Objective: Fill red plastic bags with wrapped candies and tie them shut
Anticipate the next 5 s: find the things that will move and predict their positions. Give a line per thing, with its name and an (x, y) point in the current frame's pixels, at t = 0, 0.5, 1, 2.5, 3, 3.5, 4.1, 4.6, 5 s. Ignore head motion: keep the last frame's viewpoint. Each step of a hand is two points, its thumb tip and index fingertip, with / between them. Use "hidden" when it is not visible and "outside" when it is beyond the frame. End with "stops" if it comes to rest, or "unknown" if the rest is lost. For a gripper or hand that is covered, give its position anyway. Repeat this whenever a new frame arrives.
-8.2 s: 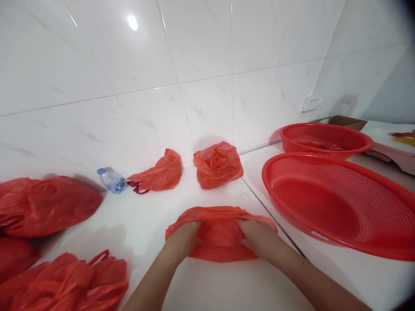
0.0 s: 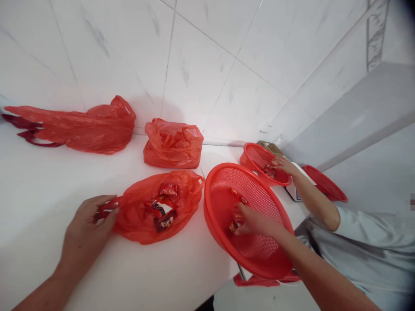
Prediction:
red plastic bag: (159, 207) (160, 207) (159, 208) (159, 209) (159, 208) (160, 209) (157, 212) (154, 214) (153, 214)
small orange-red wrapped candy: (236, 193) (236, 193) hidden hidden (242, 216) (269, 185) (163, 206) hidden hidden
small dark red candy with gold label: (233, 227) hidden hidden (159, 202) stops
left hand: (117, 208)/(115, 196) (116, 208)/(116, 199) (113, 210)/(117, 201) (114, 209)/(117, 200) (115, 208)/(116, 200) (113, 209)/(116, 200) (110, 211)/(117, 202) (108, 209)/(113, 199) (102, 207)/(107, 198)

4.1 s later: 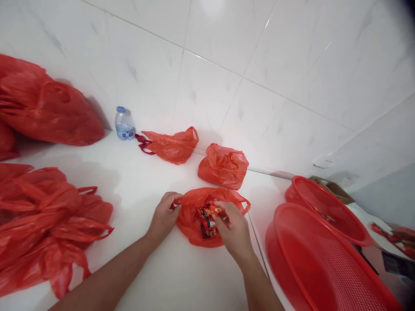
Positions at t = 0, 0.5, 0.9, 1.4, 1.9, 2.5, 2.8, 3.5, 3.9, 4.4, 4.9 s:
small orange-red wrapped candy: (219, 212) hidden hidden hidden hidden hidden hidden hidden hidden (203, 207) (212, 206)
left hand: (180, 204)/(184, 199) (178, 202)/(182, 196) (176, 200)/(179, 194) (179, 202)/(175, 190) (179, 203)/(176, 190) (179, 198)/(174, 189) (191, 208)/(201, 202) (189, 205)/(194, 198) (186, 204)/(192, 200) (190, 211)/(201, 210) (191, 211)/(198, 199)
right hand: (219, 215)/(214, 203) (226, 207)/(226, 202) (220, 211)/(219, 205) (243, 205)/(242, 199) (238, 204)/(246, 196) (240, 217)/(245, 210) (237, 218)/(240, 213) (233, 220)/(235, 213) (244, 221)/(255, 213) (211, 208)/(210, 206) (215, 211)/(215, 200)

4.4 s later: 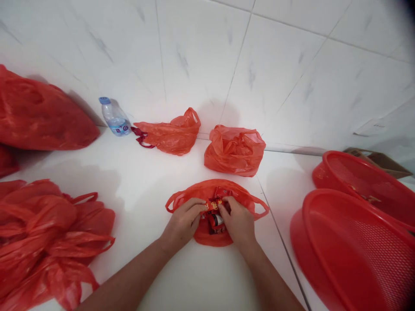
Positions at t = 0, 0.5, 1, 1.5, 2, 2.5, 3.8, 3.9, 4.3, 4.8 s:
red candy packet with wedding couple and gold print: (217, 220) (217, 220) (217, 220) (217, 220) (216, 216) (220, 205) (219, 209) (215, 209) (214, 213) (212, 209)
small orange-red wrapped candy: (212, 206) (223, 202) (233, 201) (229, 202) hidden hidden hidden hidden hidden hidden
left hand: (198, 212)/(209, 210) (199, 209)/(206, 196) (197, 206)/(204, 206) (197, 205)/(203, 204) (197, 205)/(203, 201) (197, 207)/(204, 201) (210, 219)/(206, 201) (210, 218)/(206, 204) (201, 213)/(208, 210) (203, 210)/(204, 202)
right hand: (223, 203)/(222, 201) (227, 207)/(227, 194) (232, 203)/(232, 200) (233, 204)/(234, 195) (215, 219)/(223, 201) (223, 213)/(226, 196) (224, 212)/(226, 205) (222, 214)/(223, 206) (216, 220)/(213, 210) (222, 216)/(222, 205)

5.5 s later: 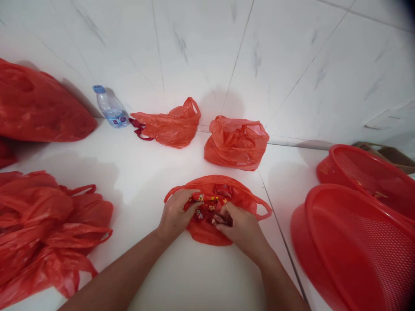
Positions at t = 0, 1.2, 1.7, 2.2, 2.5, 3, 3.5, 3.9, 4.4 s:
red candy packet with wedding couple and gold print: (209, 200) (208, 198) (207, 197) (204, 195) (203, 195) (208, 198) (228, 198) (222, 195) (210, 202)
red candy packet with black and white lettering: (223, 190) (233, 193) (233, 198) (237, 199) (231, 195) (224, 192) stops
left hand: (198, 201)/(199, 193) (194, 198)/(198, 190) (195, 199)/(198, 191) (190, 195)/(196, 188) (189, 195)/(195, 187) (193, 198)/(199, 193) (198, 202)/(199, 188) (191, 197)/(195, 187) (194, 198)/(196, 188)
right hand: (223, 222)/(224, 222) (242, 192)/(238, 185) (241, 193)/(236, 185) (236, 200)/(235, 195) (227, 202)/(230, 188) (224, 205)/(223, 195) (233, 203)/(232, 198) (230, 200)/(231, 190) (225, 204)/(225, 190)

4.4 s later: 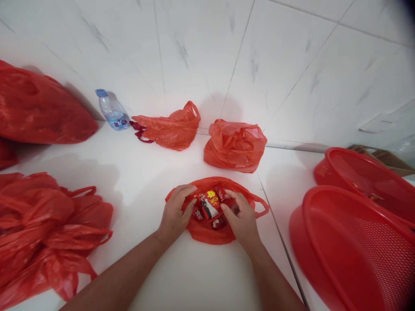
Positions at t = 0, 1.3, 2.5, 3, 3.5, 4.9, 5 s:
small orange-red wrapped candy: hidden (210, 210) (222, 200) (226, 198) (225, 198) (225, 202) (225, 202)
left hand: (194, 200)/(196, 189) (203, 208)/(207, 207) (212, 222)/(211, 201) (208, 219)/(210, 202) (210, 220)/(210, 197) (201, 207)/(200, 214) (201, 206)/(200, 214)
right hand: (224, 205)/(225, 192) (215, 213)/(216, 213) (229, 202)/(228, 206) (231, 201)/(233, 207) (231, 202)/(232, 205) (230, 214)/(230, 218) (223, 220)/(228, 223)

